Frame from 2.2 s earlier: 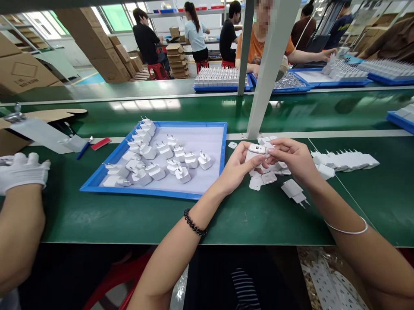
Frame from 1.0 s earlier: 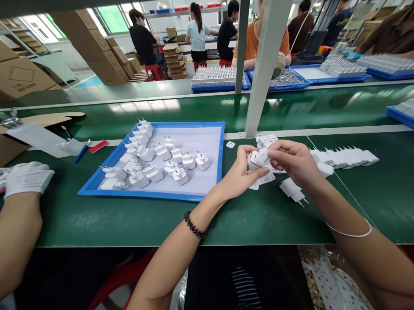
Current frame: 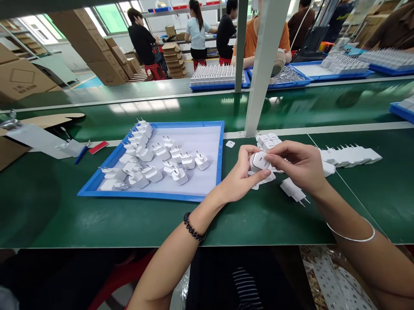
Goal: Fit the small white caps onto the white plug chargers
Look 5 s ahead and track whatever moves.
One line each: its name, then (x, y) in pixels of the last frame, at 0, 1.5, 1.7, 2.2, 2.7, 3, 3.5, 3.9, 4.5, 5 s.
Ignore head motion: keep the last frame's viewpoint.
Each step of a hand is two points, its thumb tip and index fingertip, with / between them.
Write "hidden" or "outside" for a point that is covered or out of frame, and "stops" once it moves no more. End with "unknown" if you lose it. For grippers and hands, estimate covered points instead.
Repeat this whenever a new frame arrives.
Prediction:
small white cap: (261, 160) (261, 163) (259, 160) (258, 160) (258, 160) (262, 156) (275, 154) (271, 157) stops
left hand: (273, 171)/(262, 156) (271, 173)/(261, 156) (267, 169)/(258, 153) (255, 169)/(261, 152) (262, 169)/(259, 152) (266, 165)/(260, 152) (269, 166)/(265, 150) stops
right hand: (265, 156)/(267, 161) (261, 159)/(261, 162) (259, 163)/(255, 154) (255, 168)/(256, 157) (256, 167)/(262, 166) (267, 156)/(260, 155) (276, 154)/(282, 148) (273, 158)/(278, 153) stops

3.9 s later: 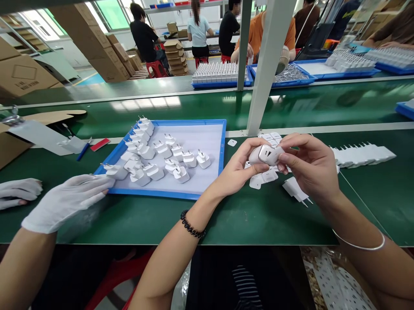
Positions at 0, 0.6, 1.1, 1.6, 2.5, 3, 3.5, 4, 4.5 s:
white plug charger: (261, 155) (261, 156) (261, 156) (261, 157) (262, 158) (263, 159) (264, 160) (262, 161) (263, 164)
small white cap: (275, 156) (274, 156) (274, 156) (272, 157) (271, 158) (272, 158) (272, 160) (268, 158) (267, 165)
left hand: (273, 166)/(270, 148) (273, 167)/(270, 149) (274, 168)/(270, 150) (275, 167)/(270, 150) (274, 169)/(275, 153) (275, 170)/(276, 153) (275, 171)/(277, 154) (272, 167)/(270, 152) (274, 176)/(267, 156)
right hand: (278, 156)/(283, 152) (279, 156)/(284, 152) (278, 156)/(282, 152) (276, 159)/(280, 155) (273, 158)/(277, 155) (273, 159)/(283, 155) (273, 161)/(286, 157) (271, 165)/(271, 150) (260, 176)/(264, 161)

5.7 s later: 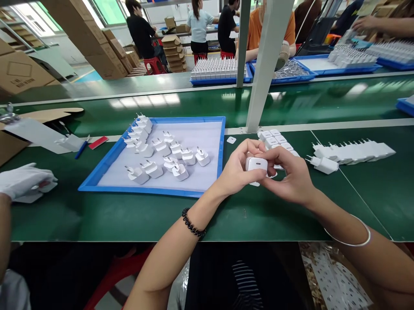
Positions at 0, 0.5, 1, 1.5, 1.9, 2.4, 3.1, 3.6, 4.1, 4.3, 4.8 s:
white plug charger: (257, 164) (257, 165) (257, 164) (258, 152) (207, 134) (205, 140) (203, 147) stops
small white cap: (257, 165) (258, 167) (258, 164) (266, 146) hidden hidden hidden hidden hidden hidden hidden
white plug charger: (294, 187) (294, 187) (294, 187) (294, 187) (294, 187) (294, 187) (256, 152) (236, 141) (243, 143) (248, 145) (257, 152)
small white cap: (255, 183) (255, 183) (255, 183) (255, 183) (255, 183) (255, 183) (255, 183) (255, 180) (265, 158) (273, 147) (276, 148)
left hand: (275, 173)/(258, 157) (268, 161)/(261, 158) (267, 163)/(260, 159) (270, 161)/(264, 148) (210, 139)/(207, 129) (204, 147)/(201, 145) (269, 159)/(267, 155) (248, 143)/(237, 141) (256, 149)/(246, 136) (262, 151)/(251, 142) (264, 158)/(264, 149)
right hand: (256, 174)/(260, 165) (255, 174)/(262, 164) (255, 173)/(260, 161) (261, 156)/(261, 146) (266, 148)/(262, 143) (270, 165)/(270, 157) (261, 151)/(268, 129) (252, 187)/(255, 178) (262, 158)/(265, 155) (273, 151)/(277, 141) (279, 149)/(281, 143)

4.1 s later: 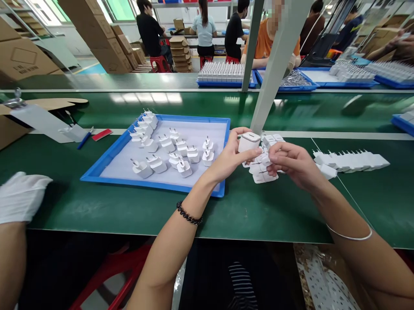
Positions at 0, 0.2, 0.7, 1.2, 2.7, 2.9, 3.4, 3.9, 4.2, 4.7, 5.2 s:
white plug charger: (249, 144) (254, 145) (263, 153) (261, 157) (259, 161) (259, 162) (258, 163) (265, 162) (265, 162) (270, 162) (270, 153)
small white cap: (273, 158) (281, 147) (286, 148) (279, 157) (273, 159) (272, 161) (271, 163) (275, 158) (271, 159) (275, 160) (265, 152)
left hand: (264, 149)/(253, 137) (270, 151)/(259, 142) (272, 158)/(271, 150) (273, 162)/(274, 154) (274, 166)/(275, 157) (274, 169)/(276, 159) (272, 171)/(277, 159) (271, 163)/(278, 152) (273, 162)/(274, 158) (288, 180)/(273, 154) (273, 159)/(273, 149)
right hand: (268, 158)/(271, 156) (280, 152)/(283, 143) (286, 150)/(288, 145) (279, 158)/(283, 151) (275, 161)/(276, 154) (272, 162)/(277, 154) (269, 166)/(279, 161) (270, 173)/(271, 151) (263, 171)/(264, 153) (263, 168)/(267, 147) (274, 157)/(270, 149)

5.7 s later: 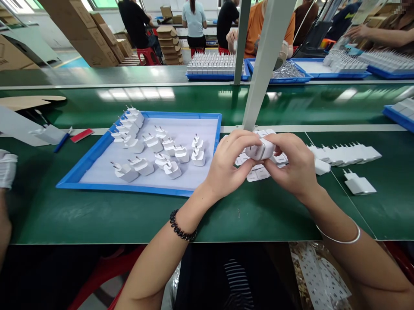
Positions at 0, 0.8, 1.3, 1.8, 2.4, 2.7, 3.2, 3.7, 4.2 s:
white plug charger: (261, 150) (254, 156) (254, 159) (255, 158) (253, 154) (249, 151) (248, 150) (235, 141) (234, 140)
small white cap: (252, 151) (245, 157) (244, 162) (244, 162) (240, 157) (238, 154) (239, 154) (233, 174) (235, 175)
left hand: (256, 157)/(262, 147) (251, 163)/(248, 155) (250, 168)/(244, 163) (252, 167)/(244, 164) (256, 162)/(238, 156) (258, 156)/(239, 153) (261, 154)/(246, 146) (245, 142)/(238, 141) (243, 139)/(237, 138)
right hand: (266, 154)/(262, 146) (256, 162)/(252, 153) (257, 164)/(252, 157) (258, 163)/(253, 156) (248, 165)/(251, 156) (242, 166)/(249, 161) (241, 164)/(248, 163) (244, 168)/(246, 159) (232, 178)/(233, 171)

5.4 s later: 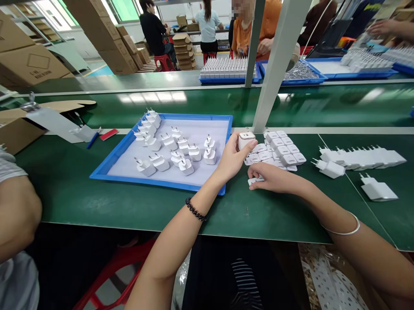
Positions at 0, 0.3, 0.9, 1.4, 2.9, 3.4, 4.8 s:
white plug charger: (246, 141) (247, 141) (250, 142) (263, 148) (271, 159) (270, 160) (267, 160)
small white cap: (254, 181) (253, 185) (255, 184) (285, 150) (278, 158) stops
left hand: (258, 140)/(251, 140) (257, 141)/(251, 140) (263, 144)/(254, 141) (274, 161)/(272, 145) (285, 174)/(287, 156) stops
right hand: (252, 187)/(253, 182) (257, 190)/(255, 183) (255, 188)/(257, 183) (288, 146)/(289, 150) (280, 154)/(279, 157) (278, 155)/(279, 157) (277, 155)/(276, 159)

